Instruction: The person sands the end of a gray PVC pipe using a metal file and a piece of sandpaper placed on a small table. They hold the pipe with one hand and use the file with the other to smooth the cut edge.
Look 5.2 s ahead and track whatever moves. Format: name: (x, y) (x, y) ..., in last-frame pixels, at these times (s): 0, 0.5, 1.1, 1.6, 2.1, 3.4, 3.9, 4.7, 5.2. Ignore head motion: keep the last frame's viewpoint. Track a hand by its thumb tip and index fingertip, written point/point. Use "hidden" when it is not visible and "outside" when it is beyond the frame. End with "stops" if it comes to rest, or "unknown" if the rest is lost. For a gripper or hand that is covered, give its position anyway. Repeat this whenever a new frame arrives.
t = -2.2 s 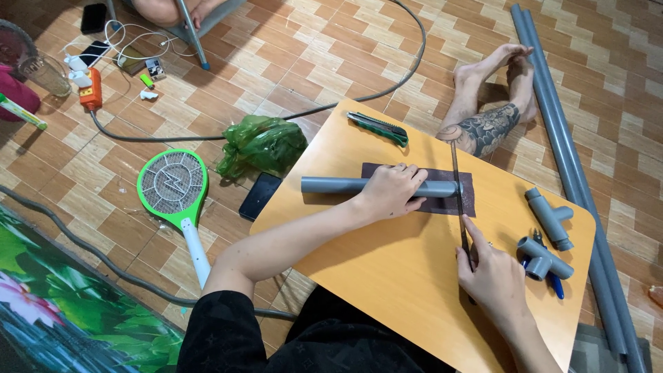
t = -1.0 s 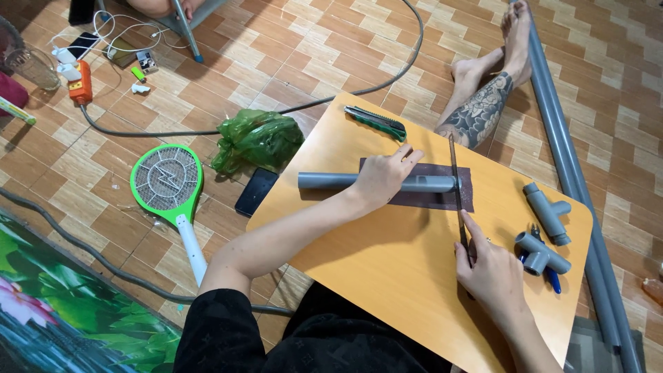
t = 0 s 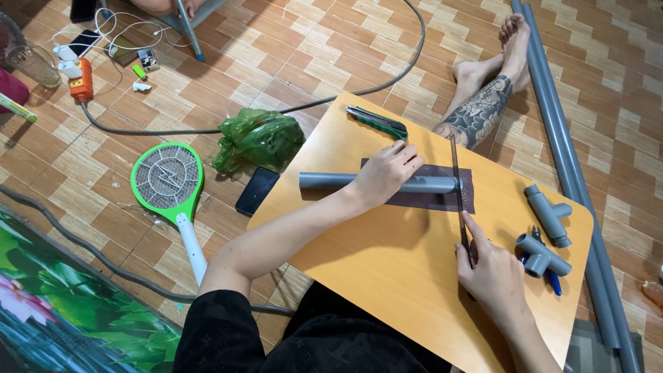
left hand: (411, 164)/(415, 162) (413, 167)/(427, 159) (415, 168)/(426, 159) (410, 168)/(421, 163) (422, 170)/(415, 167) (419, 197)/(424, 177) stops

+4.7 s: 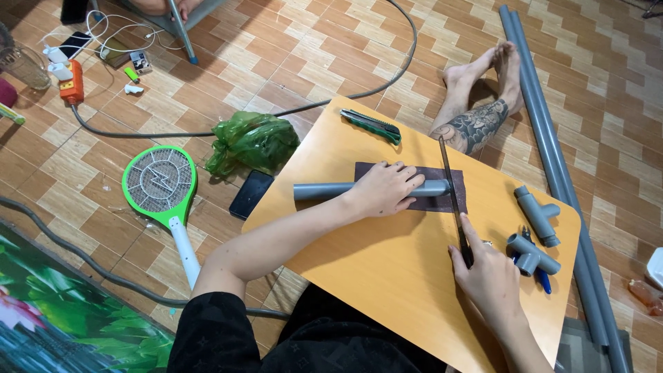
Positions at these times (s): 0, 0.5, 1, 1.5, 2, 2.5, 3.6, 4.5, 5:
long thin metal file: (456, 211) (455, 211) (459, 211) (468, 226) (467, 230) (463, 218) (464, 222) (468, 228) (462, 224)
left hand: (409, 197)/(416, 177) (409, 196)/(415, 176) (418, 197)/(414, 177) (430, 200)/(417, 183) (426, 200)/(417, 181) (425, 205)/(417, 185) (424, 200)/(412, 184) stops
right hand: (455, 249)/(468, 214) (459, 248)/(469, 214) (461, 245)/(473, 249) (473, 252)/(485, 270) (474, 259)/(485, 276) (467, 242)/(480, 259) (468, 250)/(482, 264) (471, 253)/(486, 274) (467, 247)/(481, 267)

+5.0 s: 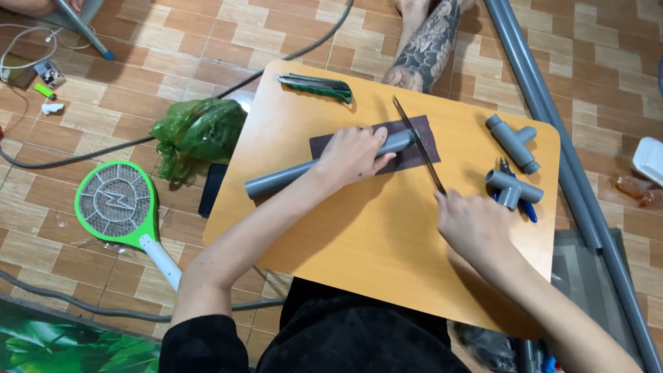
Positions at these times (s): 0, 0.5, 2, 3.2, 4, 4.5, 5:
long thin metal file: (432, 173) (423, 154) stops
right hand: (441, 196)/(458, 212) (425, 169)/(440, 182) (425, 178)/(441, 198) (425, 177)/(440, 198) (422, 176)/(436, 194) stops

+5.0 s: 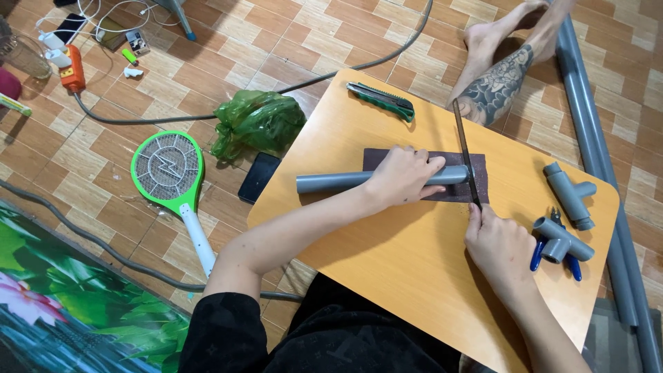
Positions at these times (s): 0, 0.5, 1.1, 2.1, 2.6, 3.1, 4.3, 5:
long thin metal file: (471, 181) (478, 188) (490, 218) (481, 207) (481, 202) stops
right hand: (473, 206)/(483, 225) (482, 214)/(494, 230) (500, 246)/(513, 271) (489, 237)/(497, 258) (492, 232)/(496, 246) (483, 228)/(493, 247) (489, 226)/(491, 248) (487, 227)/(490, 242)

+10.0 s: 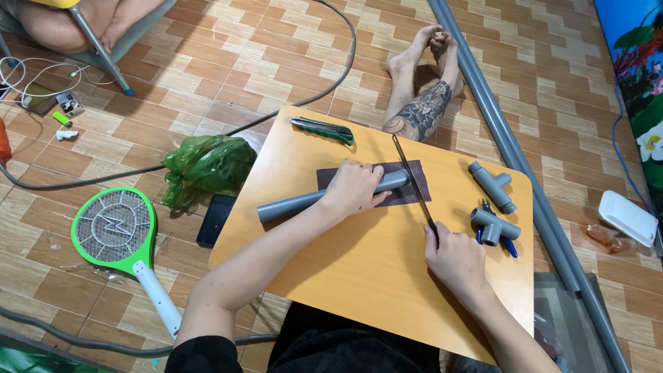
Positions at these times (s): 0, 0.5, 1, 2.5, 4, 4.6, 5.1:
left hand: (386, 191)/(371, 177) (386, 190)/(372, 176) (385, 192)/(371, 177) (384, 193)/(370, 178) (384, 193)/(369, 176) (384, 193)/(374, 170) (383, 172)/(385, 159)
right hand: (428, 229)/(437, 241) (428, 230)/(439, 234) (433, 223)/(438, 238) (426, 227)/(436, 241) (428, 226)/(437, 243) (426, 227)/(435, 243) (430, 232)/(419, 246)

